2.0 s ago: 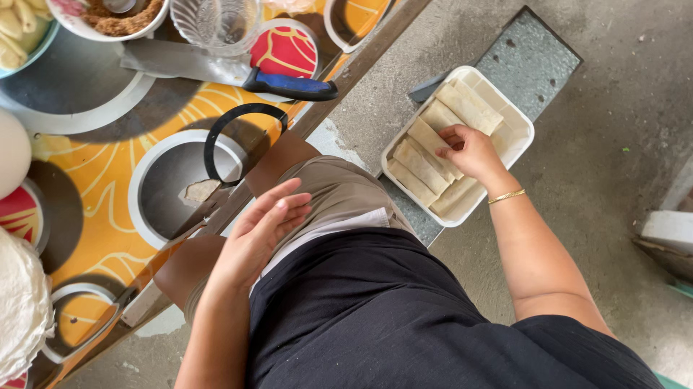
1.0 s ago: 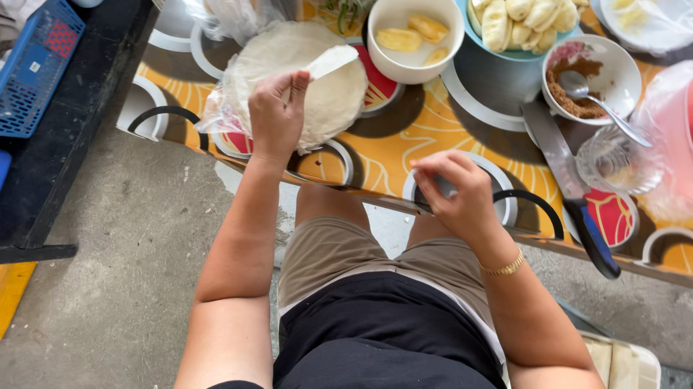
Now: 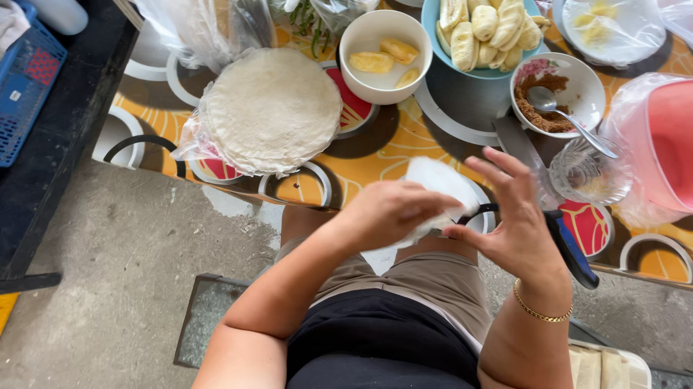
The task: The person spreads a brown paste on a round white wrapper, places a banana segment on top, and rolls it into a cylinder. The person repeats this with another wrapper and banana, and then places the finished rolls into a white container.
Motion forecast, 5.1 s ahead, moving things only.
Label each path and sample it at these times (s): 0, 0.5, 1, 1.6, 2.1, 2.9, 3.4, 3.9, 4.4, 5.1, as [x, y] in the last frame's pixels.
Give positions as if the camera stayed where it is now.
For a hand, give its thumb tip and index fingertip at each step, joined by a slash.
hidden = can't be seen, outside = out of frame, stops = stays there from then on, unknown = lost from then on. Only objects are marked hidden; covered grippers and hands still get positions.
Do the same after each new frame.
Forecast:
thin round white wrapper: [439, 194] [443, 171] [429, 147] [423, 151] [423, 151] [423, 151] [423, 151] [423, 151] [387, 180] [368, 281]
thin round white wrapper: [271, 110] [271, 110] [271, 110] [261, 115] [229, 121] [225, 118] [245, 109] [500, 106] [475, 115] [441, 136]
left hand: [433, 214]/[449, 194] [373, 172]/[382, 157] [380, 156]/[380, 135] [297, 126]/[289, 123] [209, 155]/[204, 125] [205, 157]/[188, 128] [246, 150]/[238, 132] [332, 163]/[335, 144] [394, 228]/[410, 214] [343, 284]/[364, 260]
right hand: [451, 228]/[479, 176] [496, 140]/[489, 141] [472, 162]/[490, 142] [475, 167]/[489, 143] [258, 167]/[252, 157] [235, 156]/[232, 150] [279, 86]/[267, 82] [564, 95]/[570, 53] [506, 121]/[539, 69] [463, 178]/[476, 165]

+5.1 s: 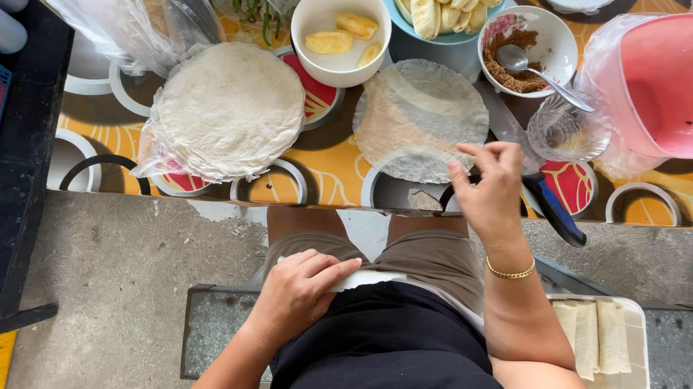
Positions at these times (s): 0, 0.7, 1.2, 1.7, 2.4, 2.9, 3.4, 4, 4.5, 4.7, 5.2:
thin round white wrapper: [363, 279] [400, 155] [455, 164] [422, 166] [418, 170] stops
metal spoon: [541, 76] [541, 76] [541, 76] [541, 76] [528, 82] [544, 90] [549, 77] [540, 84] [446, 158] [458, 160] [455, 157]
left hand: [337, 285]/[356, 259] [422, 123]/[430, 122] [409, 163]/[423, 133] [374, 172]/[375, 155] [393, 231]/[422, 197] [390, 228]/[420, 197] [391, 225]/[421, 199] [393, 224]/[415, 200] [393, 221]/[408, 199] stops
right hand: [448, 162]/[460, 147] [416, 171]/[442, 100] [515, 130]/[504, 107] [477, 153]/[493, 128] [540, 90]/[546, 91] [564, 100]/[563, 101] [563, 83]/[561, 83] [554, 93]/[554, 91] [462, 167]/[457, 158] [474, 167]/[470, 158] [470, 163]/[467, 154]

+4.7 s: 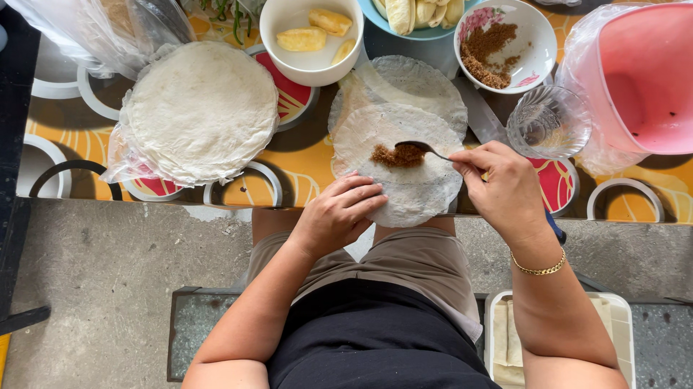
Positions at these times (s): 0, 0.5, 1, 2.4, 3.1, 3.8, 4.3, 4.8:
metal spoon: [440, 156] [437, 153] [428, 145] [531, 71] stops
large peeled banana segment: hidden hidden hidden outside [404, 156] [392, 155] stops
left hand: [373, 217]/[386, 197] [371, 216]/[384, 197] [371, 217]/[385, 198] outside [404, 155]/[413, 147] [384, 114]/[404, 103] [314, 59]/[314, 36] [356, 27]/[342, 36]
right hand: [455, 163]/[451, 154] [450, 159]/[448, 151] [440, 149]/[438, 142] [574, 232]/[578, 219] [558, 217]/[561, 213] [532, 216]/[548, 202] [526, 218]/[549, 196] [525, 214]/[545, 194]

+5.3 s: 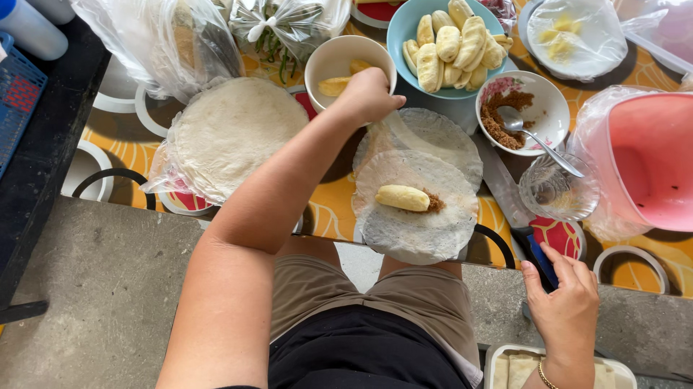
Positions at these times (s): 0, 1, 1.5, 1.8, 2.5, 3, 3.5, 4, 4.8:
thin round white wrapper: [415, 206] [415, 206] [415, 206] [415, 206] [412, 184] [412, 175] [411, 183] stops
left hand: [401, 102]/[383, 102] [420, 188]/[432, 170] [415, 204]/[425, 196] [418, 201]/[422, 191] [378, 212]/[376, 205] [384, 180]/[400, 173] [406, 213]/[413, 183] [410, 215]/[418, 180] [418, 202]/[421, 184]
right hand: [525, 264]/[544, 249] [444, 197]/[441, 188] [438, 200]/[439, 192] [438, 199]/[439, 192] [446, 219]/[445, 212] [422, 199]/[420, 185] [424, 222]/[422, 203] [423, 214]/[424, 203] [433, 216]/[425, 197]

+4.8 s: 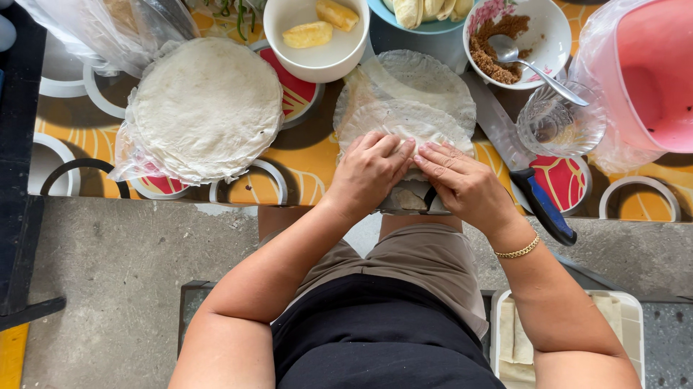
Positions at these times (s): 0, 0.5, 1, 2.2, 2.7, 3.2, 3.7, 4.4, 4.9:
thin round white wrapper: [406, 143] [411, 146] [407, 141] [404, 142] [404, 144] [402, 138] [402, 134] [416, 132] [420, 134]
thin round white wrapper: [405, 98] [405, 98] [405, 98] [405, 98] [405, 98] [402, 102] [402, 101] [411, 96] [420, 102]
left hand: [408, 164]/[410, 143] [412, 160]/[415, 138] [414, 167]/[413, 124] [393, 157]/[399, 134] [392, 159]/[401, 137] [388, 128]/[390, 123] [344, 144]/[340, 136] [365, 142]/[369, 135] [394, 162]/[427, 130]
right hand: [426, 177]/[415, 157] [427, 183]/[423, 173] [420, 175]/[422, 165] [414, 155]/[404, 137] [414, 161]/[406, 142] [401, 144]/[396, 133] [389, 131]/[380, 126] [378, 127]/[381, 118] [459, 155]/[454, 138]

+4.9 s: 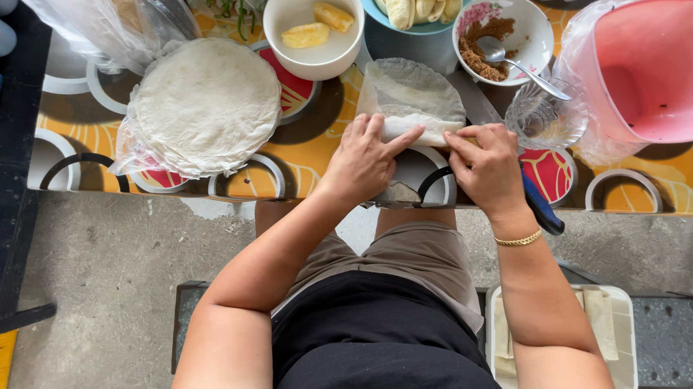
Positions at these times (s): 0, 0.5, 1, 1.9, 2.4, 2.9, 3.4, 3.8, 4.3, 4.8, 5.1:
thin round white wrapper: [414, 131] [408, 131] [404, 126] [398, 130] [405, 119] [408, 120] [406, 117] [403, 115] [400, 161] [400, 163] [395, 159]
thin round white wrapper: [412, 98] [410, 100] [405, 94] [397, 99] [405, 92] [405, 94] [404, 91] [404, 91] [396, 136] [396, 136] [390, 133]
left hand: [388, 160]/[420, 128] [417, 163]/[429, 131] [421, 163]/[431, 120] [358, 148]/[382, 122] [367, 117]/[395, 102] [379, 123]/[389, 108] [372, 116]/[389, 102] [386, 136]/[389, 102] [403, 189]/[413, 148] [411, 191]/[417, 158] [411, 190]/[417, 156]
right hand: [452, 151]/[446, 135] [441, 137]/[447, 127] [436, 143]/[436, 128] [442, 143]/[422, 132] [435, 112]/[429, 97] [432, 117]/[434, 106] [437, 110]/[432, 103] [420, 134]/[418, 111] [436, 173]/[435, 148] [483, 136]/[503, 103] [415, 173]/[421, 119]

